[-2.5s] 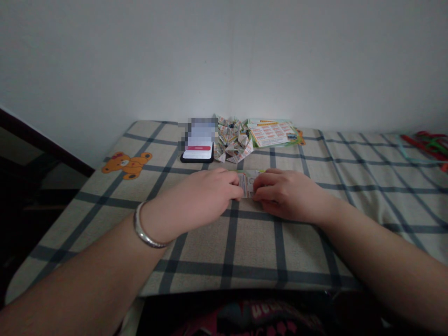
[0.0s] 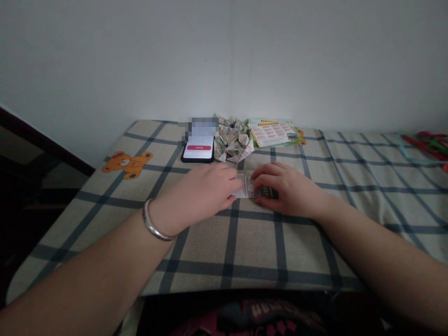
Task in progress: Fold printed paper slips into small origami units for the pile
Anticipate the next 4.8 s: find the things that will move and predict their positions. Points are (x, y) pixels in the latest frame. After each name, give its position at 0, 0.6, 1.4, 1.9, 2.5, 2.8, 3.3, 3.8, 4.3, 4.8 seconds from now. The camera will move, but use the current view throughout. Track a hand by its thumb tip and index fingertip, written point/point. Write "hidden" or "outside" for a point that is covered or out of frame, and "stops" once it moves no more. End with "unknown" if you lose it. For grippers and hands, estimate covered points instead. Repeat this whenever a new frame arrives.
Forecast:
green and white printed paper slip: (247, 185) (247, 183) (253, 181) (254, 177) (253, 173) (253, 179) stops
left hand: (232, 195)/(232, 193) (234, 189)/(233, 189) (246, 186)/(246, 190) (242, 180)/(243, 184) (238, 176)/(238, 180) (241, 178)/(245, 181) (239, 180)/(240, 183) (233, 174)/(234, 177) (226, 177)/(228, 178) (234, 181)/(236, 183)
right hand: (259, 199)/(256, 192) (256, 193)/(254, 192) (260, 189)/(259, 190) (269, 183)/(266, 184) (271, 181)/(269, 179) (261, 188)/(261, 187) (263, 189)/(262, 190) (270, 185)/(271, 187) (274, 184)/(274, 184) (271, 188)/(270, 187)

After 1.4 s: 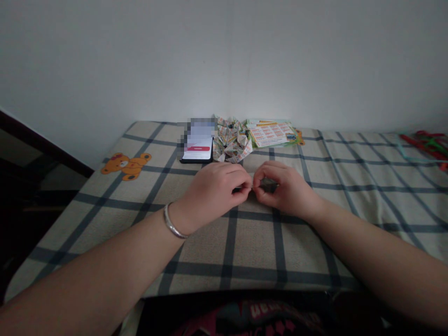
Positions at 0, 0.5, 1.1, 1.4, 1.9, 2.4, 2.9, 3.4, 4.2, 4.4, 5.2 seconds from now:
left hand: (245, 187)/(245, 190) (241, 181)/(241, 184) (236, 177)/(236, 181) (240, 179)/(243, 182) (238, 181)/(238, 184) (232, 174)/(232, 178) (225, 177)/(227, 179) (233, 182)/(234, 184) (230, 181)/(234, 182) (234, 180)/(240, 179) (242, 176)/(246, 170)
right hand: (258, 189)/(258, 191) (268, 184)/(264, 185) (270, 181)/(267, 179) (259, 188)/(260, 188) (262, 189)/(261, 190) (268, 185)/(269, 188) (273, 184)/(272, 185) (269, 188)/(268, 188) (267, 196)/(260, 199) (265, 195)/(259, 197) (258, 186)/(258, 183)

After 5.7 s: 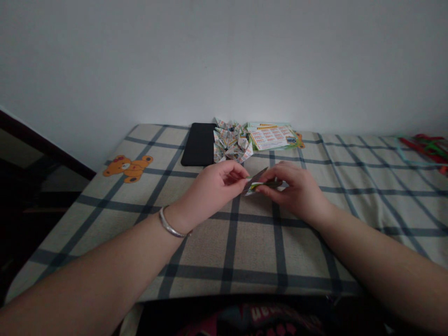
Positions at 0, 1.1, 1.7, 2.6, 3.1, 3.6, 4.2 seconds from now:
left hand: (249, 183)/(249, 181) (252, 184)/(254, 184) (248, 182)/(248, 179) (250, 182)/(249, 180) (251, 184)/(250, 180) (246, 174)/(241, 173) (247, 178)/(246, 168)
right hand: (257, 189)/(260, 186) (256, 186)/(263, 184) (260, 182)/(264, 178) (261, 179)/(265, 181) (261, 180)/(264, 183) (258, 183)/(263, 174) (263, 178)/(269, 167)

